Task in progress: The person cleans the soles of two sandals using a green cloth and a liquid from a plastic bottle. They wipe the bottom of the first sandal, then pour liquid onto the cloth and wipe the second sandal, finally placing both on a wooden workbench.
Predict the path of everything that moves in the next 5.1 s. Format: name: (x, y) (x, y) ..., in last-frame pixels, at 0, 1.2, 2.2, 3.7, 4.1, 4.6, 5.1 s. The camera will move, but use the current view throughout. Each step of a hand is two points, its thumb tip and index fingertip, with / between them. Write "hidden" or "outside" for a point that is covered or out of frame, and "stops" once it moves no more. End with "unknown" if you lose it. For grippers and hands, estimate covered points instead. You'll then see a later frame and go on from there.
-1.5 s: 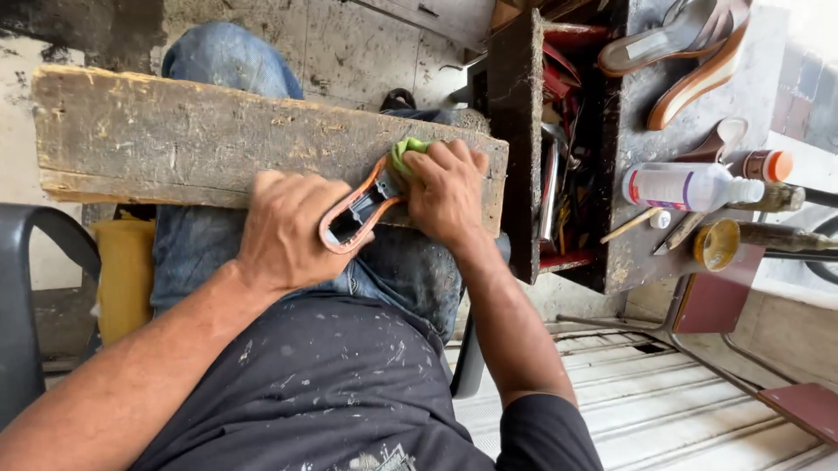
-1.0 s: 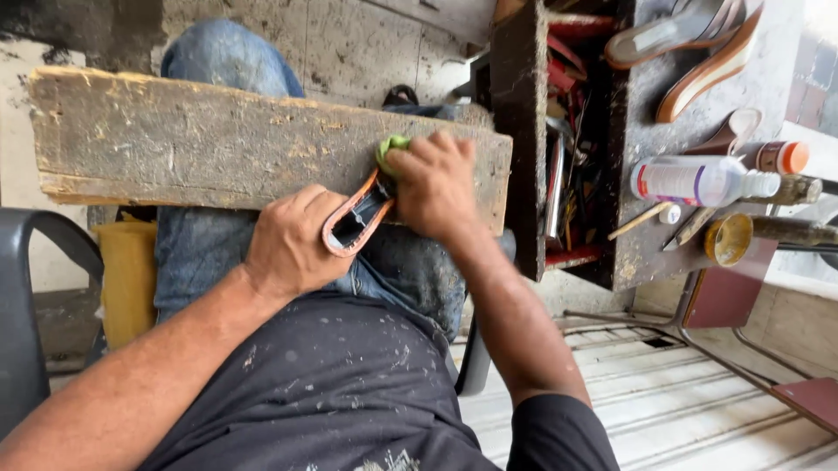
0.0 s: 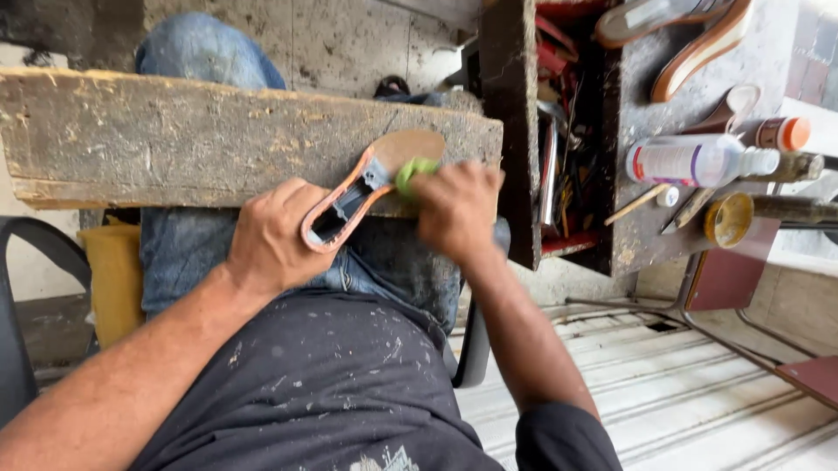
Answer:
brown wedge sandal sole with hollow heel: (368, 183) (355, 198) (371, 189) (362, 116) (358, 108) (364, 120) (365, 122)
green cloth: (414, 175) (377, 147) (448, 146) (401, 113) (372, 128) (438, 159) (437, 189)
left hand: (328, 230)/(328, 207) (333, 235)/(326, 213) (328, 235)/(330, 213) outside/(323, 32) outside/(329, 34) outside/(319, 37) outside/(317, 38)
right hand: (425, 191)/(417, 194) (382, 161)/(369, 157) (460, 156)/(452, 162) (403, 125)/(393, 114) (389, 167)/(372, 159) (446, 171)/(435, 167) (436, 199)/(433, 193)

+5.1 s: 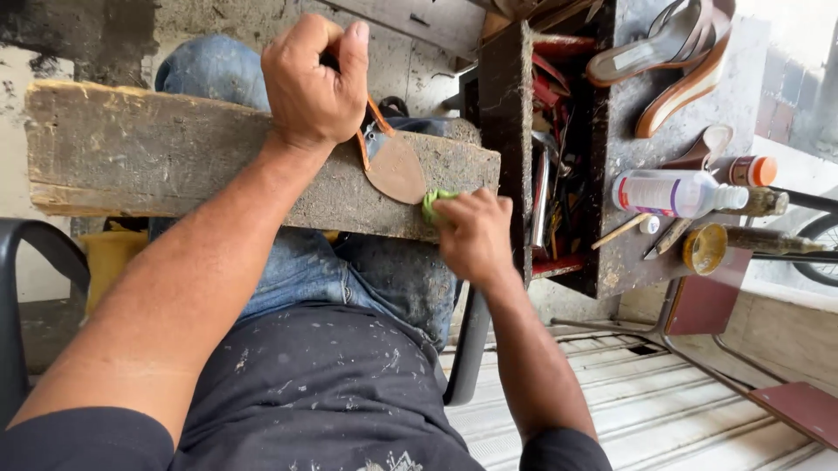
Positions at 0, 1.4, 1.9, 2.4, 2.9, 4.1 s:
brown wedge sandal sole with hollow heel: (376, 139) (383, 184) (378, 184) (366, 198) (384, 173) (331, 375)
green cloth: (437, 204) (448, 202) (365, 207) (394, 163) (324, 215) (347, 314)
left hand: (358, 27)/(336, 60) (354, 214)/(330, 166) (349, 228)/(337, 203) (346, 225)/(336, 208) (342, 224)/(330, 210) (366, 235)/(380, 276)
right hand: (436, 213)/(433, 208) (439, 215)/(437, 213) (361, 225)/(367, 229) (401, 169)/(398, 179) (315, 233)/(321, 229) (361, 320)/(357, 311)

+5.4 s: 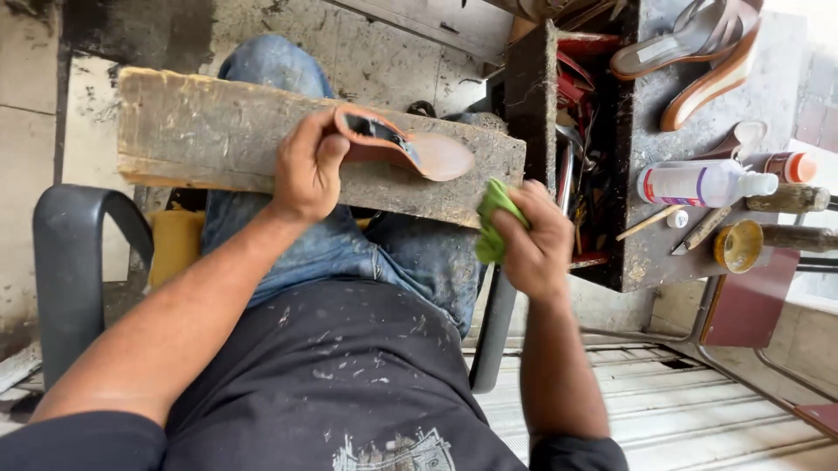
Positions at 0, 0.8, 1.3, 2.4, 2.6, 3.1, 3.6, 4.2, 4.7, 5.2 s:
brown wedge sandal sole with hollow heel: (402, 145) (416, 164) (436, 143) (438, 149) (439, 150) (431, 152) stops
green cloth: (495, 220) (441, 147) (361, 180) (459, 218) (457, 219) (454, 221) (452, 222) (455, 207) (415, 177) (389, 191)
left hand: (338, 138)/(347, 123) (389, 178)/(376, 171) (389, 183)/(371, 173) (446, 214)/(442, 143) (441, 218)/(438, 143) (402, 241)/(410, 154) (358, 268)/(381, 161) (381, 237)/(395, 131) (397, 175)/(373, 167) (391, 170)/(370, 168)
right hand: (497, 208)/(488, 215) (440, 137)/(439, 132) (364, 190)/(363, 195) (457, 212)/(455, 211) (458, 212)/(458, 213) (453, 215)/(452, 213) (450, 215)/(451, 217) (469, 192)/(463, 193) (416, 180)/(416, 175) (393, 195)/(388, 197)

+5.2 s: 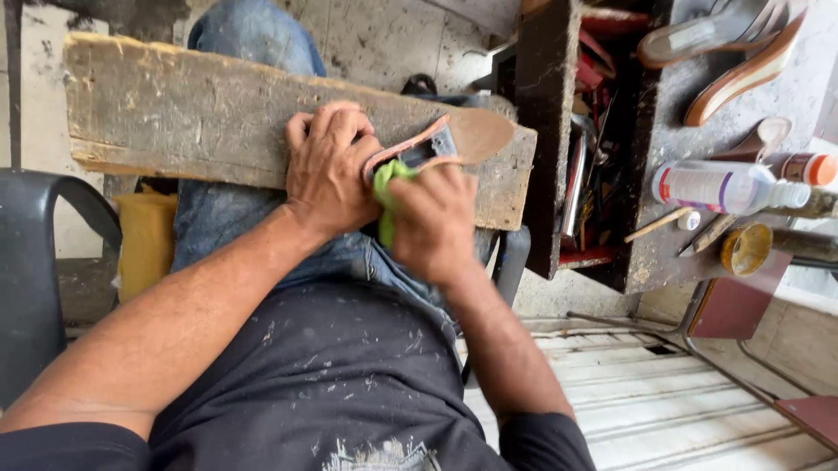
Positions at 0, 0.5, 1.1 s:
brown wedge sandal sole with hollow heel: (436, 144) (439, 136) (422, 153)
green cloth: (389, 192) (384, 170) (442, 161)
right hand: (393, 197)/(387, 199) (379, 183)/(375, 184) (450, 140)/(451, 144)

